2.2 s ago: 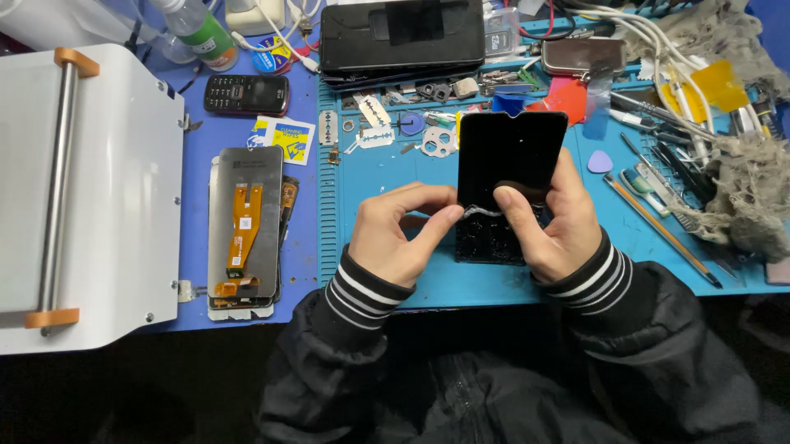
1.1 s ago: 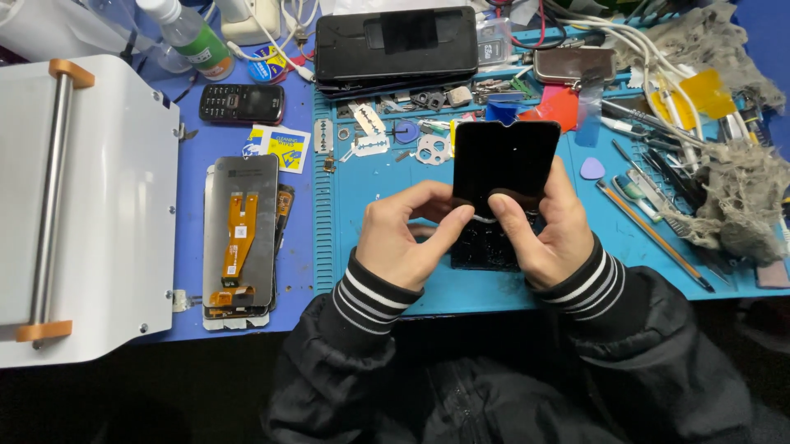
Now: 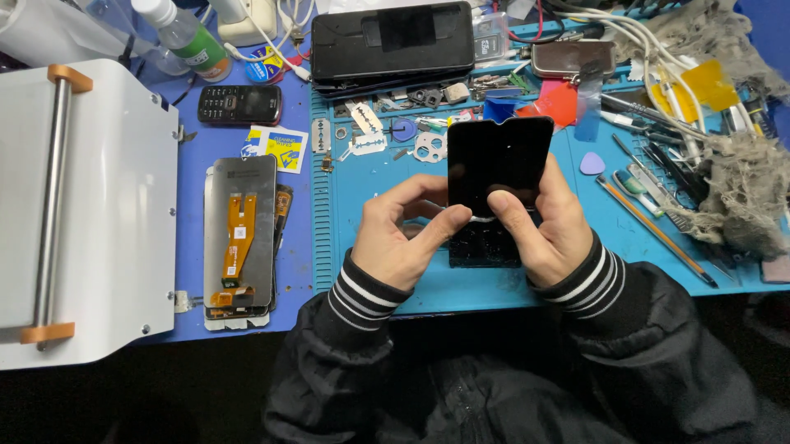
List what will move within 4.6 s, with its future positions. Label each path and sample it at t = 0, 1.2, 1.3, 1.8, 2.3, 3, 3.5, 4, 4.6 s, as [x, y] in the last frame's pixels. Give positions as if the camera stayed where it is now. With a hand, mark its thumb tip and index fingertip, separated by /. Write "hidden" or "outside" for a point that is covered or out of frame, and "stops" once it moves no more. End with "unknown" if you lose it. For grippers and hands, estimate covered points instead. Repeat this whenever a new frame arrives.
left hand: [469, 207]/[464, 190] [455, 191]/[460, 195] stops
right hand: [499, 191]/[497, 157] [480, 208]/[500, 136] [478, 215]/[499, 135] [479, 212]/[496, 134] [480, 205]/[499, 127] [476, 214]/[500, 126] [486, 212]/[503, 129] [486, 221]/[507, 129] [485, 229]/[504, 134]

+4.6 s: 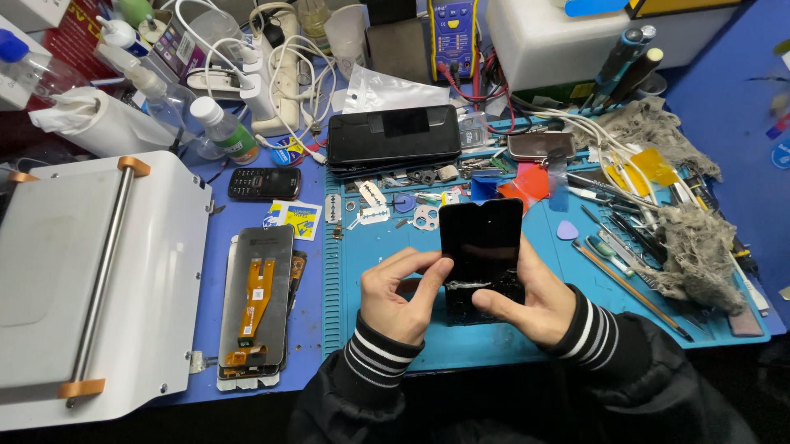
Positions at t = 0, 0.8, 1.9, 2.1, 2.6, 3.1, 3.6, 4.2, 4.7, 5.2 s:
left hand: [446, 259]/[452, 258] [445, 261]/[451, 260] [441, 262]/[444, 265] [440, 262]/[446, 265] [447, 278]/[448, 280] [427, 274]/[441, 278] [427, 285]/[446, 274] [425, 281]/[437, 277] [442, 277]/[442, 291] [443, 278]/[440, 286]
right hand: [478, 293]/[486, 211] [472, 279]/[485, 202] [479, 290]/[482, 232] [478, 277]/[474, 236] [478, 267]/[473, 226] stops

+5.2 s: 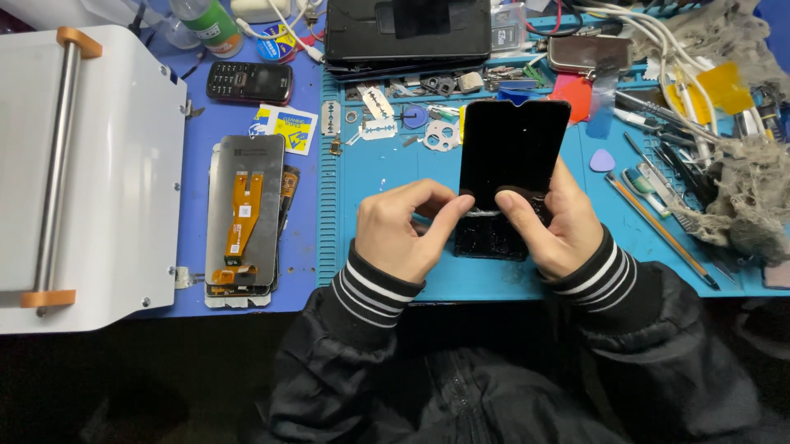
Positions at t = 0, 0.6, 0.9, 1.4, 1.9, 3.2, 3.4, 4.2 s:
left hand: [464, 199]/[459, 209] [463, 196]/[457, 192] [465, 197]/[464, 203] [469, 197]/[456, 216] [419, 194]/[402, 231] [422, 216]/[424, 206] [441, 201]/[426, 187] [473, 182]/[472, 183]
right hand: [506, 190]/[506, 137] [506, 188]/[506, 136] [510, 191]/[515, 129] [513, 186]/[518, 119] [513, 189]/[524, 116] [507, 189]/[509, 146] [508, 191]/[510, 149] [538, 184]/[536, 188]

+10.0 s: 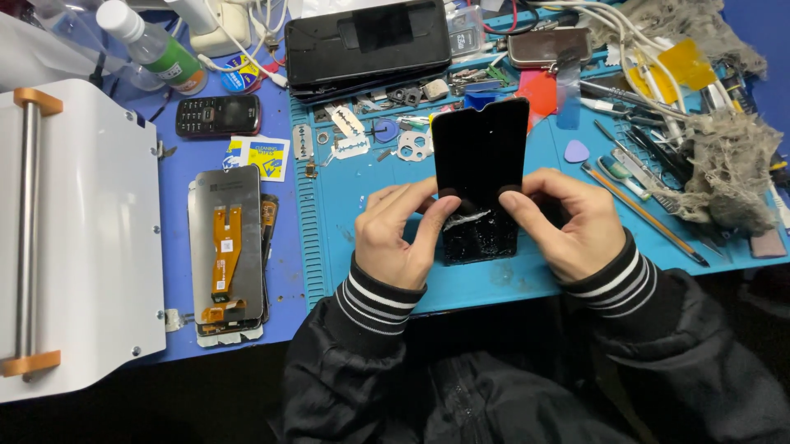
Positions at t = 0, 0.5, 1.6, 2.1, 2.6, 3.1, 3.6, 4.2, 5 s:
right hand: [507, 196]/[507, 204] [507, 197]/[507, 210] [521, 194]/[519, 198] [511, 200]/[518, 205] [513, 201]/[521, 208] [517, 196]/[522, 205] [501, 202]/[500, 208] [495, 204]/[498, 209] [498, 221]/[503, 210]

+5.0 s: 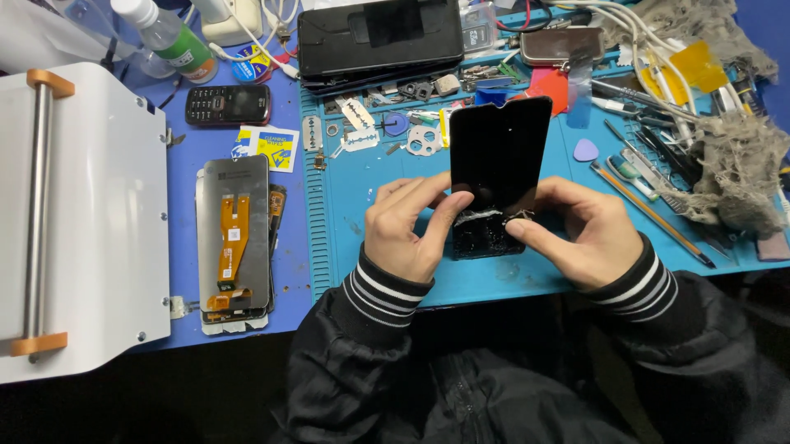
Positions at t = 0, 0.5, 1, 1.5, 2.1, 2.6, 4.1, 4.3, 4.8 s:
right hand: [507, 219]/[513, 208] [508, 220]/[513, 209] [525, 209]/[515, 200] [523, 210]/[509, 201] [531, 207]/[526, 203] [534, 210]/[526, 205] [530, 209]/[530, 211] [542, 212]/[533, 208] [535, 215]/[533, 209]

